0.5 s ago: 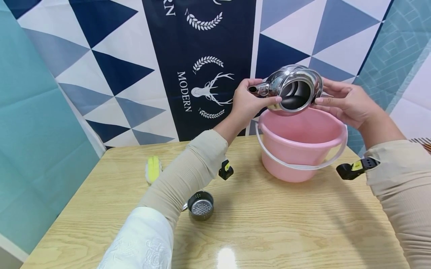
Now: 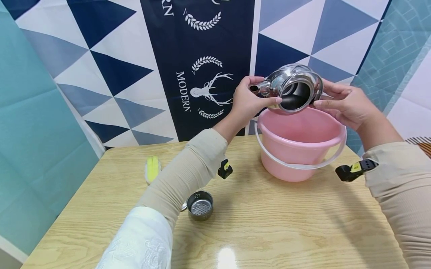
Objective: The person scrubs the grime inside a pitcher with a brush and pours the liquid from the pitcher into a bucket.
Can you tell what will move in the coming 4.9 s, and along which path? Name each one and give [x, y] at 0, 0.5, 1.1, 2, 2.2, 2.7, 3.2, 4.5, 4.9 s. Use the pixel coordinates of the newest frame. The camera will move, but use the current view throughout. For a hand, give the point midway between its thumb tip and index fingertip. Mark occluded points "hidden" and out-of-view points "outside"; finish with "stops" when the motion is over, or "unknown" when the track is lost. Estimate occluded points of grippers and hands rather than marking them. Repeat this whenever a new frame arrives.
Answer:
right hand: [322, 92] [321, 96] [321, 98] stops

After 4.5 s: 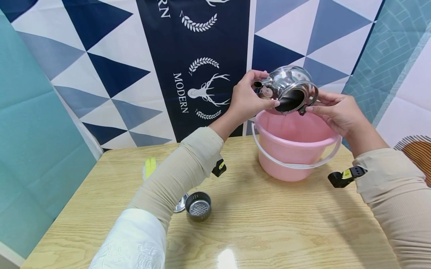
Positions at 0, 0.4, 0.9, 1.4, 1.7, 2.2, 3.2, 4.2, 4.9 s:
stainless steel teapot: [289, 89] [289, 88] [290, 87] [291, 85] [292, 84] [293, 83] [294, 81] stops
right hand: [315, 100] [315, 99] [315, 98] [316, 97] [317, 96] [318, 94] [320, 91] [325, 89] [326, 89]

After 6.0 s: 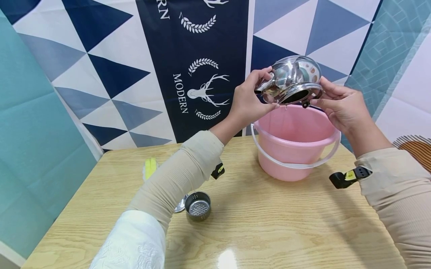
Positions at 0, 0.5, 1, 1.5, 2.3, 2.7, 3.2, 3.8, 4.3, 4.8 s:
stainless steel teapot: [294, 79] [294, 79] [294, 78] [294, 76] [296, 71] [298, 70] [299, 70] [299, 73] [296, 79] [289, 85]
right hand: [325, 87] [324, 89] [324, 86] [323, 84] [324, 80] [327, 79] [330, 78] [332, 79] [328, 85] [320, 90]

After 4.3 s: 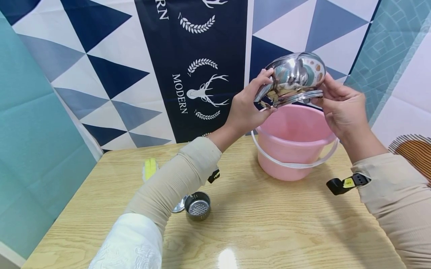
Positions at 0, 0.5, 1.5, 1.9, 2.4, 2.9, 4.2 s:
stainless steel teapot: [294, 78] [288, 85] [270, 105] [252, 119] [229, 135] [216, 147] hidden
left hand: [280, 93] [276, 96] [254, 104] [234, 115] [212, 127] [200, 137] unknown
right hand: [326, 85] [319, 90] [301, 94] [280, 107] [256, 122] [241, 133] unknown

